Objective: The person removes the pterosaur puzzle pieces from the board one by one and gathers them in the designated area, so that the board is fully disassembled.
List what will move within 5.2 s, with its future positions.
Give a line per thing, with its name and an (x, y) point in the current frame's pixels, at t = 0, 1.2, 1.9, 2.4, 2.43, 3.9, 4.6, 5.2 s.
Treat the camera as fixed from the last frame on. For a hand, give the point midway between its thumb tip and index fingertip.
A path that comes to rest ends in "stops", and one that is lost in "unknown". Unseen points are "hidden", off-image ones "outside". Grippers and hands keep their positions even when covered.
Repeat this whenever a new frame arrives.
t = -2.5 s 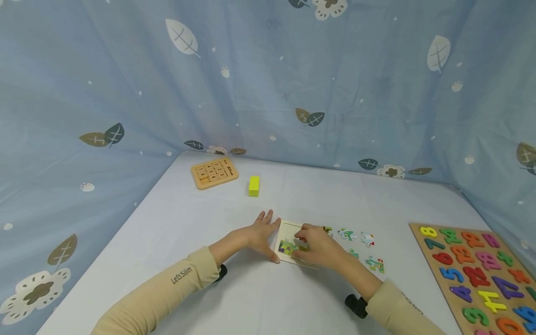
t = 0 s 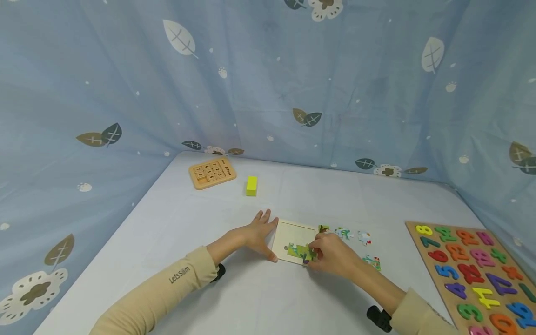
green and purple corner puzzle piece: (310, 256) (330, 271) (330, 275) stops
right hand: (308, 261) (330, 279) (329, 281) (327, 281) (327, 280) (291, 255) stops

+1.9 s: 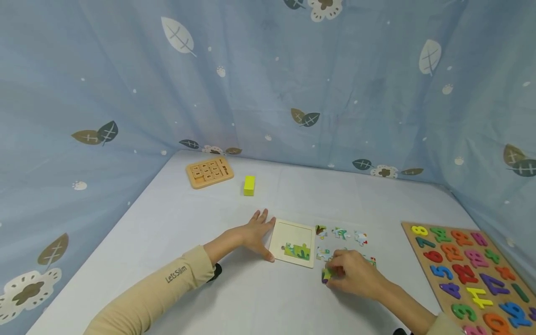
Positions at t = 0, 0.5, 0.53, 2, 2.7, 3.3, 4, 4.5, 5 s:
lime green edge puzzle piece: (292, 249) (292, 249) (292, 249) (289, 249) (288, 246) (288, 249) (300, 251) (314, 254) (325, 263)
right hand: (326, 281) (324, 281) (324, 280) (289, 255) (289, 251) (289, 255) (299, 259) (312, 263) (323, 269)

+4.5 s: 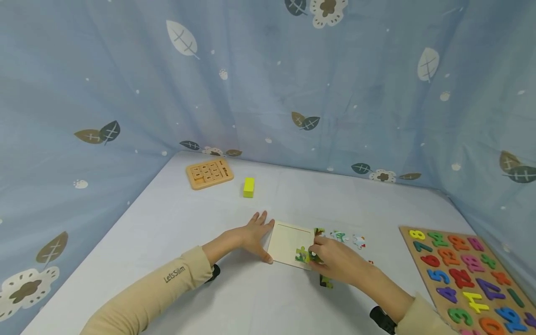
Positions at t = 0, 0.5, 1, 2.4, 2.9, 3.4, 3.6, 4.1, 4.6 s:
lime green edge puzzle piece: (313, 256) (324, 264) (337, 274) (346, 283) (346, 284) stops
right hand: (311, 264) (322, 271) (334, 280) (344, 291) (342, 288) (333, 283) (325, 274) (307, 260) (297, 256)

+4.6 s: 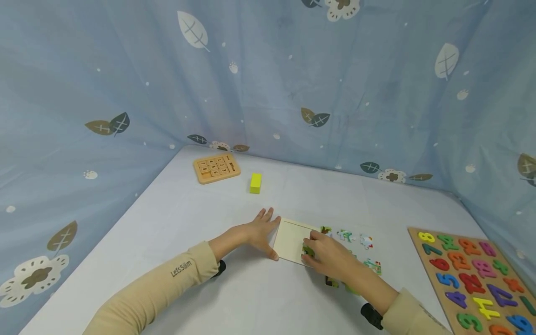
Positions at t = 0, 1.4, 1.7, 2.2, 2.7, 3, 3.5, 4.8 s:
green corner puzzle piece with dark plant: (308, 251) (308, 251) (307, 252) (311, 251) (320, 253) (325, 255) (335, 259) (361, 272)
right hand: (302, 254) (305, 260) (306, 261) (309, 259) (319, 260) (323, 260) (331, 265) (356, 277)

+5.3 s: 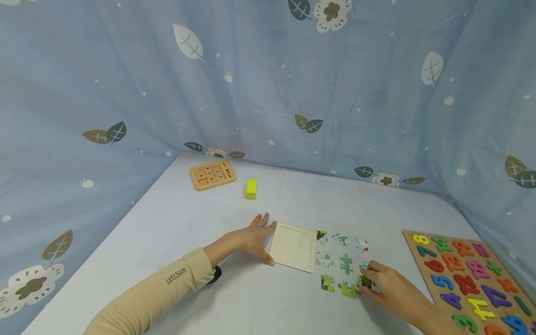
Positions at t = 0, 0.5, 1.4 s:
green corner puzzle piece with dark plant: (366, 281) (372, 289) (375, 295)
right hand: (360, 288) (368, 296) (370, 305)

